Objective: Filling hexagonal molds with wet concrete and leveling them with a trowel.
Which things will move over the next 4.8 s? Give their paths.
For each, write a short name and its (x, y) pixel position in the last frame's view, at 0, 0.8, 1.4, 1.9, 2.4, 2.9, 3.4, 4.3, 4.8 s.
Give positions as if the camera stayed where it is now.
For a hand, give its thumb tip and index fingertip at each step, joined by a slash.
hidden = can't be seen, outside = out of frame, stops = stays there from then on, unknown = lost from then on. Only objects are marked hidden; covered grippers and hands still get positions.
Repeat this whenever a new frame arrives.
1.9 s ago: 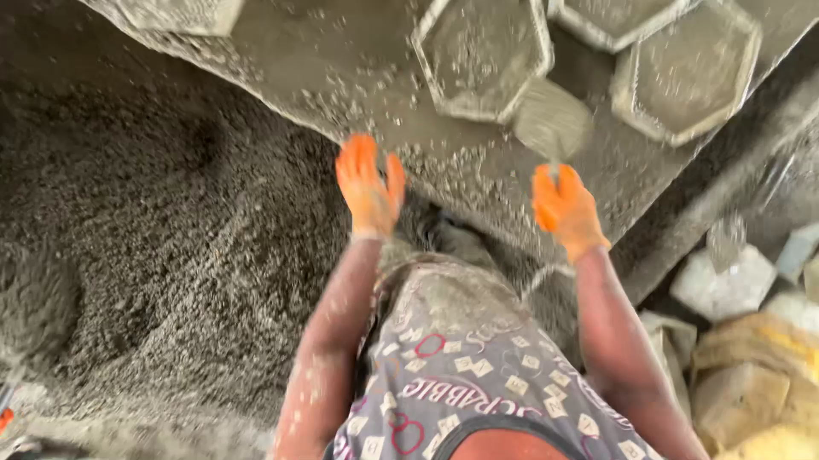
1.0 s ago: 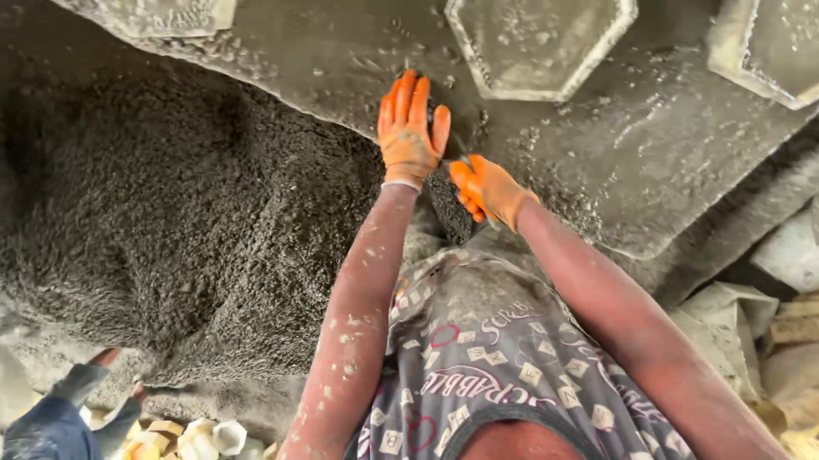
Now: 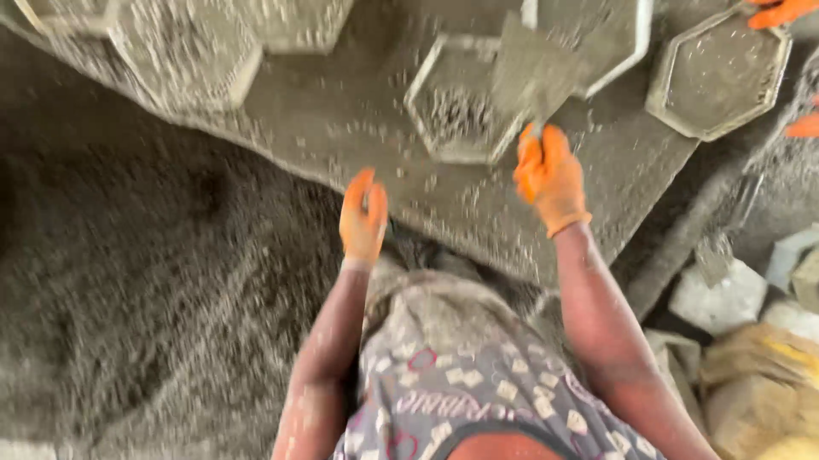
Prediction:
metal trowel: (535, 79) (474, 133) (415, 65) (216, 188) (405, 61) (532, 205) (477, 134) (506, 174) (479, 127)
hexagonal concrete mold: (466, 100) (466, 100) (466, 100) (466, 100) (466, 100) (394, 43) (427, 90) (425, 82) (415, 70)
left hand: (376, 190)/(370, 174) (325, 144)/(311, 125) (405, 80)/(387, 43) (191, 182)/(172, 175) (226, 176)/(202, 166) (338, 62)/(335, 48) (381, 97)/(383, 75) (384, 99)/(383, 80) outside
right hand: (527, 142)/(525, 148) (470, 173)/(472, 192) (421, 110)/(432, 124) (266, 240)/(272, 237) (410, 110)/(410, 123) (504, 240)/(504, 239) (461, 185)/(458, 190) (484, 224)/(484, 224) (466, 177)/(464, 185)

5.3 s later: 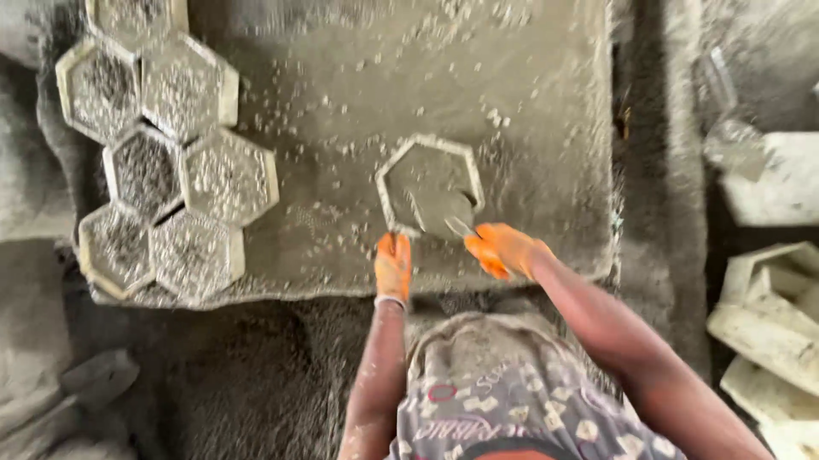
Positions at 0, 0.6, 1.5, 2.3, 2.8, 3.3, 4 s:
metal trowel: (448, 217) (560, 249) (481, 219) (377, 171) (384, 224) (313, 358) (345, 205)
hexagonal concrete mold: (430, 188) (460, 111) (385, 143) (385, 143) hidden hidden hidden
hexagonal concrete mold: (228, 176) (228, 176) (314, 226) (355, 228) stops
left hand: (401, 240)/(398, 237) (466, 166)/(467, 164) (377, 230)/(388, 237) (388, 224)/(356, 225) (379, 222)/(348, 222) (313, 374)/(293, 380) (355, 365)/(348, 367)
right hand: (467, 243)/(478, 256) (574, 288)/(568, 292) (499, 262)/(505, 263) (404, 205)/(416, 195) (406, 243)/(414, 237) (366, 374)/(368, 371) (371, 223)/(386, 224)

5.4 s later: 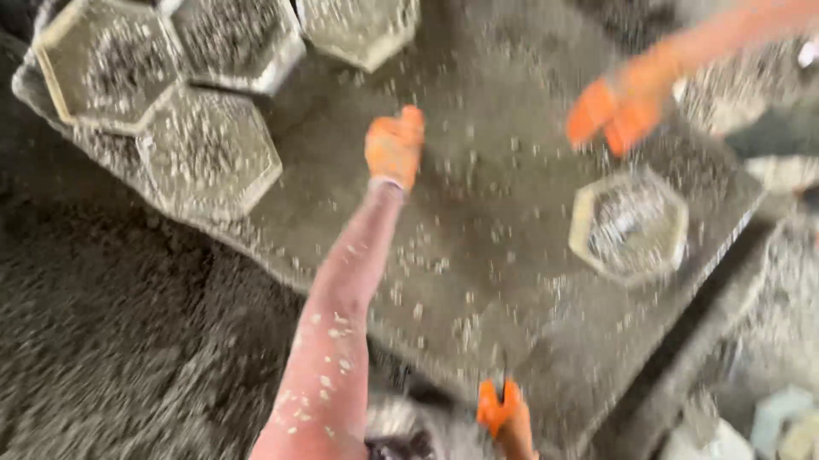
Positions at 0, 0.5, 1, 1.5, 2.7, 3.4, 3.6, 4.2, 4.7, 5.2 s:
metal trowel: (494, 351) (492, 330) (490, 364) (495, 393) (493, 405) (502, 367) (512, 360) (560, 387) (579, 405) (584, 350)
hexagonal concrete mold: (358, 23) (353, 28) (578, 254) (637, 218) stops
hexagonal concrete mold: hidden hidden outside outside (541, 268) stops
hexagonal concrete mold: hidden hidden outside outside outside (472, 139) (460, 142) (460, 123) (493, 177) (468, 199)
left hand: (421, 113)/(410, 135) (373, 83)/(371, 85) (563, 313)/(545, 311) outside outside (497, 183)/(486, 185) (488, 204)/(483, 186) (500, 200)/(486, 176) (527, 245)/(517, 232) (498, 320)/(495, 298)
right hand: (485, 385)/(490, 392) (476, 370)/(475, 374) (470, 398)/(470, 402) (475, 428)/(482, 429) (468, 447)/(479, 441) (489, 402)/(485, 414) (495, 399)/(496, 408) (536, 415)/(529, 418) (546, 436)/(538, 440) (555, 389)/(553, 389)

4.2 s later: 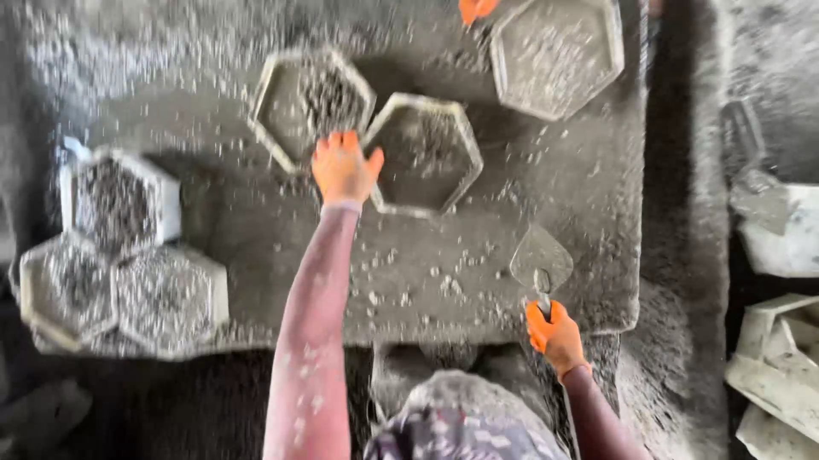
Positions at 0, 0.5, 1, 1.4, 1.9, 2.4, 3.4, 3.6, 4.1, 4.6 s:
metal trowel: (541, 266) (571, 272) (529, 222) (397, 125) (385, 178) (423, 167) (487, 200) (503, 232) (525, 147) (517, 182)
hexagonal concrete mold: (312, 110) (381, 132) (367, 166) stops
left hand: (378, 146)/(355, 136) (434, 167)/(421, 162) (435, 243)/(421, 226) (388, 189)/(357, 167) (384, 186)/(365, 165) (414, 175)/(402, 153) (359, 345)/(353, 337) (360, 348)/(357, 345) (365, 358)/(364, 355) (365, 350)/(361, 345)
right hand: (530, 301)/(530, 307) (553, 314)/(552, 321) (524, 270)/(525, 271) (408, 171)/(423, 175) (395, 224)/(398, 234) (429, 220)/(438, 224) (500, 237)/(512, 232) (515, 272)/(526, 269) (548, 190)/(557, 184) (535, 232)/(549, 219)

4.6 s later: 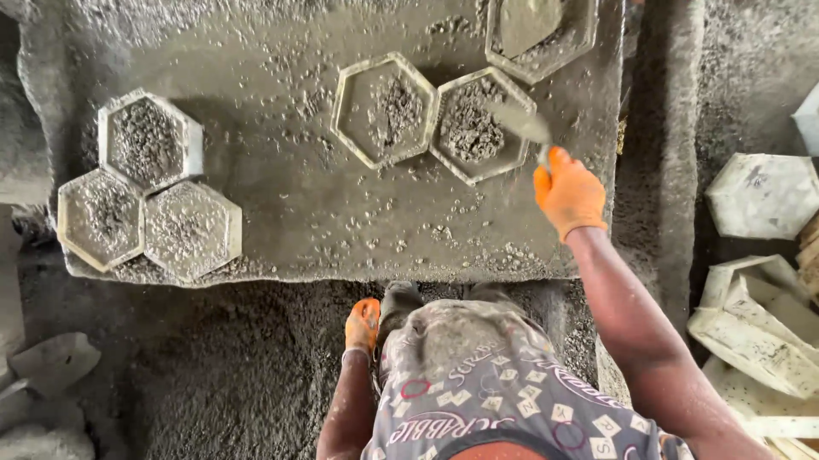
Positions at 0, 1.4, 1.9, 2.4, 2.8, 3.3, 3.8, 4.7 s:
metal trowel: (520, 123) (444, 151) (407, 68) (431, 103) (381, 136) (471, 128) (417, 153) (365, 166)
hexagonal concrete mold: (384, 110) (384, 110) (384, 110) (384, 110) (384, 110) (384, 110) (384, 110) (320, 114)
left hand: (375, 306)/(371, 302) (438, 134)/(426, 115) (273, 216)/(256, 213) (344, 311)/(337, 308) (345, 309)/(338, 306) (342, 303)/(334, 296) (343, 294)/(335, 288) (287, 154)/(266, 137)
right hand: (538, 172)/(552, 158) (456, 175)/(459, 181) (429, 119)/(433, 122) (449, 128)/(462, 130) (403, 159)/(402, 165) (487, 160)/(498, 166) (422, 184)/(424, 200) (406, 196)/(410, 181)

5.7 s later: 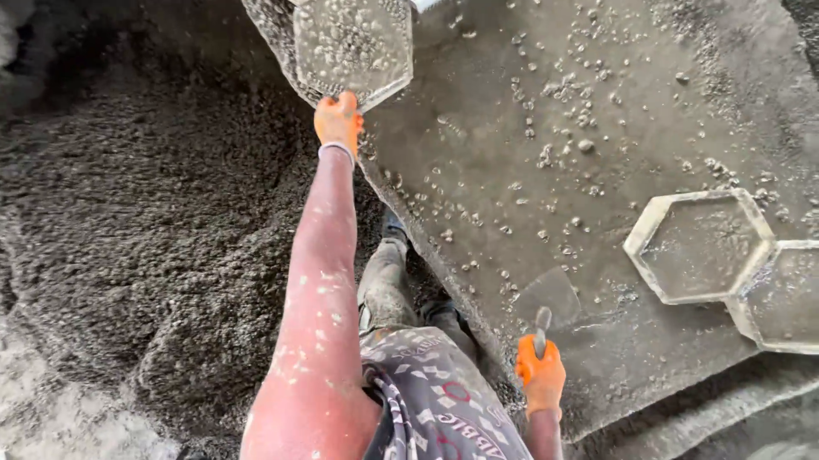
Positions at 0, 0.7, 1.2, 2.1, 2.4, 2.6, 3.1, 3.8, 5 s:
metal trowel: (546, 307) (601, 330) (635, 349) (544, 186) (499, 173) (477, 213) (473, 202) (484, 186) (515, 179)
hexagonal concrete mold: (352, 46) (521, 229) (566, 314) stops
white hexagonal concrete mold: (429, 4) outside outside (481, 156) (494, 171) stops
left hand: (346, 92)/(343, 106) (517, 281)/(511, 303) (440, 0)/(430, 24) (481, 223)/(483, 244) (445, 285)/(451, 293) (427, 287)/(434, 296) (416, 289)/(424, 296) (413, 294)/(419, 297) (434, 226)/(432, 214)
right hand: (525, 336)/(525, 343) (568, 367)/(569, 364) (590, 376)/(588, 367) (542, 225)/(560, 214) (514, 217)/(531, 209) (500, 252)/(515, 240) (496, 239)/(507, 236) (498, 229)/(499, 236) (528, 230)/(532, 245)

